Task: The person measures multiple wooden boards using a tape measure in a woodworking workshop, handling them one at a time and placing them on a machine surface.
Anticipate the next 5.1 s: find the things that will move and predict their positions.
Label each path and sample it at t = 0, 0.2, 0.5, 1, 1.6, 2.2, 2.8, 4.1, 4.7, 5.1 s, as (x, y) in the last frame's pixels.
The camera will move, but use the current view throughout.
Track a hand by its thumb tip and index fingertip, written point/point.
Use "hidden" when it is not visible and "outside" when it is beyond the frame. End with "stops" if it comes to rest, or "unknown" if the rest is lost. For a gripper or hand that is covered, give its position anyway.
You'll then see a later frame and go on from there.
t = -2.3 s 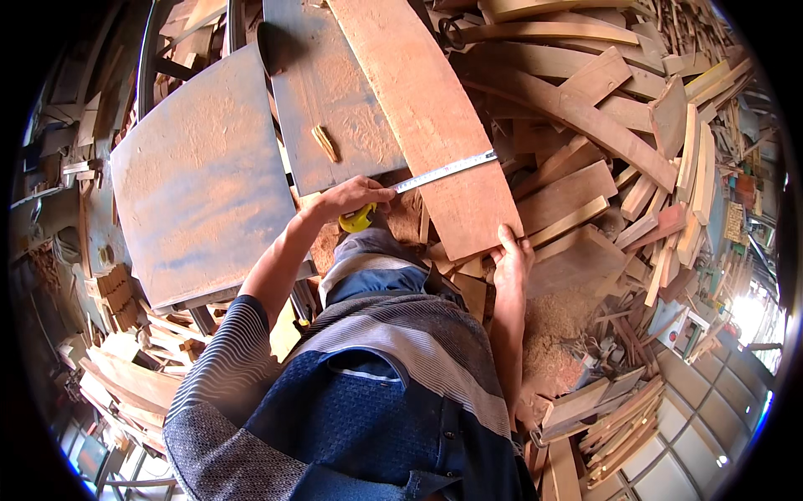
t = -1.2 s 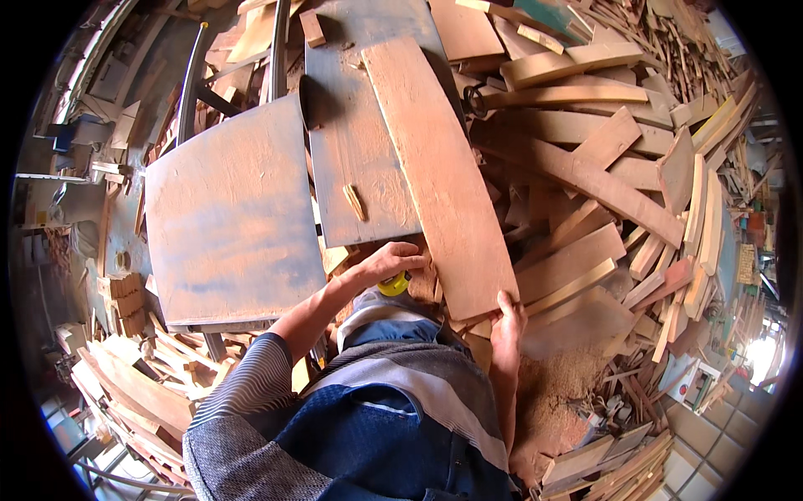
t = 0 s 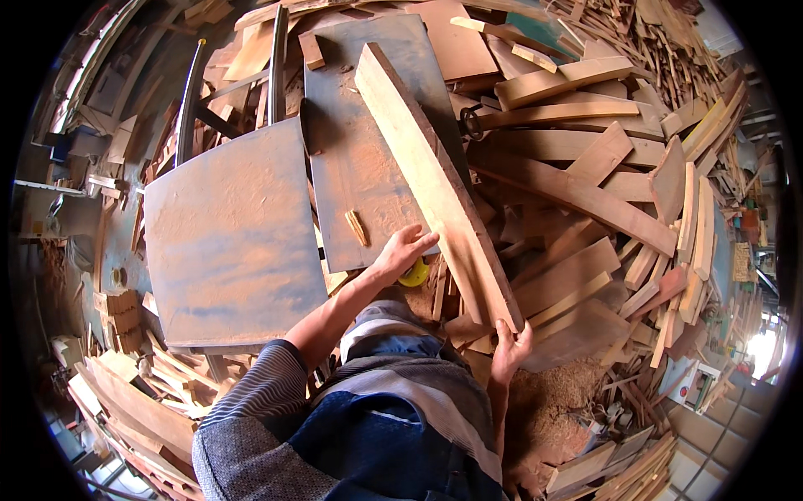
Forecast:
wide reddish-brown plank: (439, 194) (432, 194) (422, 196) (417, 201) (410, 197) (392, 208) (514, 284) (465, 436) (421, 441) (368, 426)
yellow tape measure: (414, 272) (417, 264) (412, 268) (413, 266) (411, 268) (375, 245) (482, 296) (471, 394) (467, 338) (459, 310)
left hand: (433, 234)/(421, 231) (439, 226)/(421, 220) (440, 229)/(419, 220) (447, 233)/(432, 224) (443, 234)/(430, 231) (403, 218)/(396, 226) (520, 303)/(515, 296) (485, 409)/(471, 412) (478, 357)/(468, 355) (477, 328)/(465, 325)
right hand: (503, 320)/(516, 314) (491, 328)/(508, 324) (480, 342)/(496, 333) (480, 345)/(493, 335) (496, 335)/(482, 329) (461, 340)/(459, 327) (506, 410)/(500, 396) outside (412, 466)/(414, 473) (359, 450)/(363, 457)

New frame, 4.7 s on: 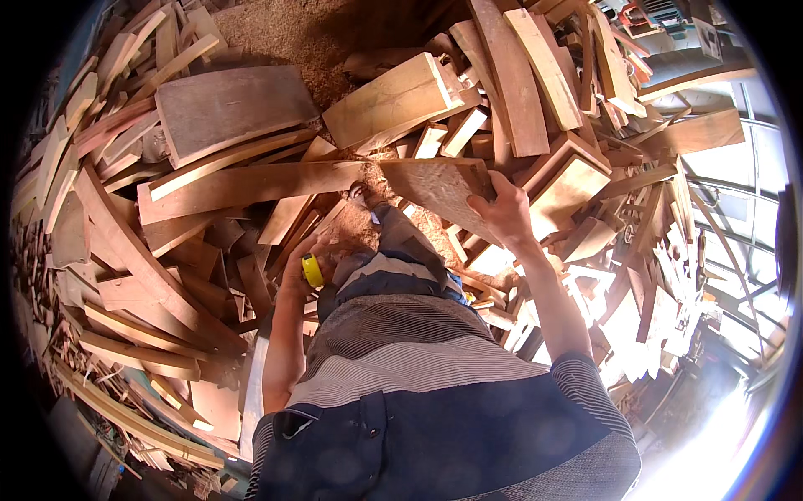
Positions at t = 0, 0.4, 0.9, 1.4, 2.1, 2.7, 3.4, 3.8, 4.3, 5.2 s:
wide reddish-brown plank: (439, 192) (478, 207) (501, 207) stops
yellow tape measure: (312, 271) (307, 284) (315, 278) (316, 229) (320, 250) (388, 220) (457, 232) (476, 252) (457, 254) (462, 229)
narrow pale wooden board: (232, 157) (232, 157) (232, 157) (232, 157) (232, 157) (232, 157) (232, 157) (232, 157) (249, 187) (321, 187)
left hand: (313, 238)/(324, 238) (300, 252)/(310, 254) (304, 249)/(314, 244) (292, 210)/(288, 205) (305, 261)/(301, 262) (221, 279)/(213, 278) (187, 229)/(177, 231) (170, 194)/(149, 192) (210, 216)/(198, 218) (319, 207)/(326, 210)
right hand: (473, 198)/(482, 178) (507, 207)/(513, 190) (524, 176)/(527, 169) (313, 239)/(293, 226) (310, 266)/(309, 259) (373, 225)/(370, 221) (434, 221)/(438, 226) (455, 241)/(457, 244) (440, 240)/(443, 244) (447, 211)/(447, 214)

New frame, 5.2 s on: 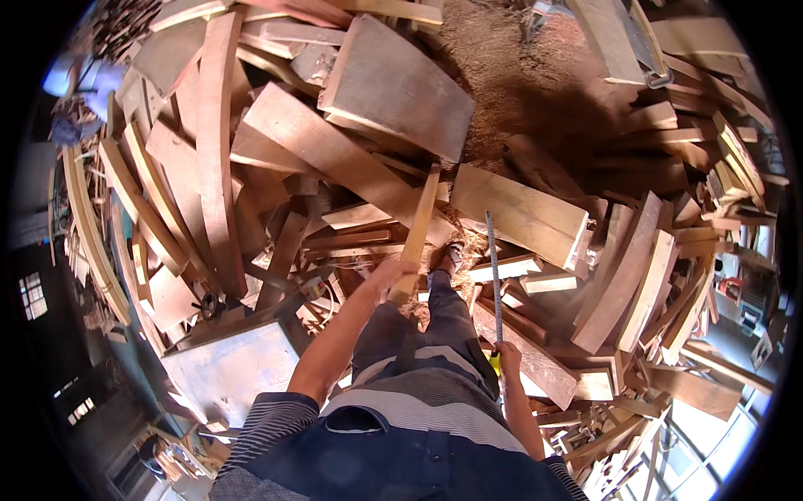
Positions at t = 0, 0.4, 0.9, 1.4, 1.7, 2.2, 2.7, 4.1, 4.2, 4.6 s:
yellow tape measure: (496, 363) (497, 343) (490, 308) (481, 204) (462, 219) (418, 293) (327, 203) (405, 367) (426, 373) (432, 431)
narrow pale wooden board: (418, 232) (400, 249) (402, 226) (424, 203) (381, 279) (388, 287) (381, 352) (406, 411) (407, 417) (405, 427)
left hand: (417, 269)/(417, 272) (383, 323)/(382, 315) (355, 369)/(355, 340) (344, 377)/(332, 341) (335, 394)/(323, 372) (413, 390)/(384, 379) (415, 429)/(393, 427) (428, 467)/(413, 468) (428, 468)/(414, 471) (402, 457)/(404, 443)
right hand: (497, 342)/(494, 343) (500, 323)/(497, 325) (494, 286)/(489, 287) (490, 171)/(480, 171) (458, 186)/(439, 177) (382, 283)/(381, 288) (290, 193)/(289, 206) (383, 371)/(384, 370) (403, 375)/(404, 375) (418, 430)/(422, 423)

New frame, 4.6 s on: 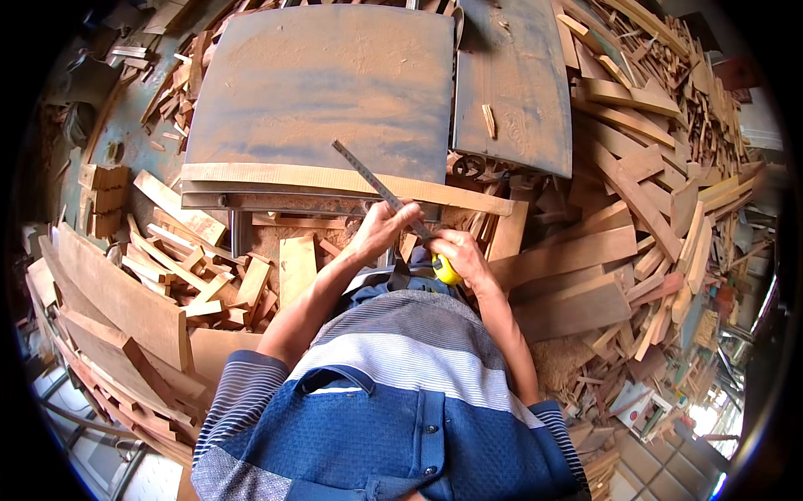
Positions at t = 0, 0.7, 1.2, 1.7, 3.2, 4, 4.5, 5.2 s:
yellow tape measure: (445, 268) (515, 257) (514, 235) (499, 232) (476, 308) (478, 309) (474, 306) (472, 308)
narrow pale wooden board: (345, 179) (345, 179) (345, 179) (347, 183) (358, 176) (352, 169) (353, 161) (350, 160)
left hand: (418, 208)/(421, 214) (209, 161)/(220, 166) (233, 167)/(236, 183) (340, 189)/(331, 170) (364, 175)/(362, 163) (344, 172)/(340, 158) (344, 169)/(339, 146) (345, 172)/(340, 146)
right hand: (435, 243)/(431, 247) (503, 229)/(505, 230) (503, 212)/(505, 215) (493, 209)/(497, 212) (479, 292)/(473, 292) (483, 301)/(476, 299) (476, 294)/(469, 299) (474, 297)/(471, 303)

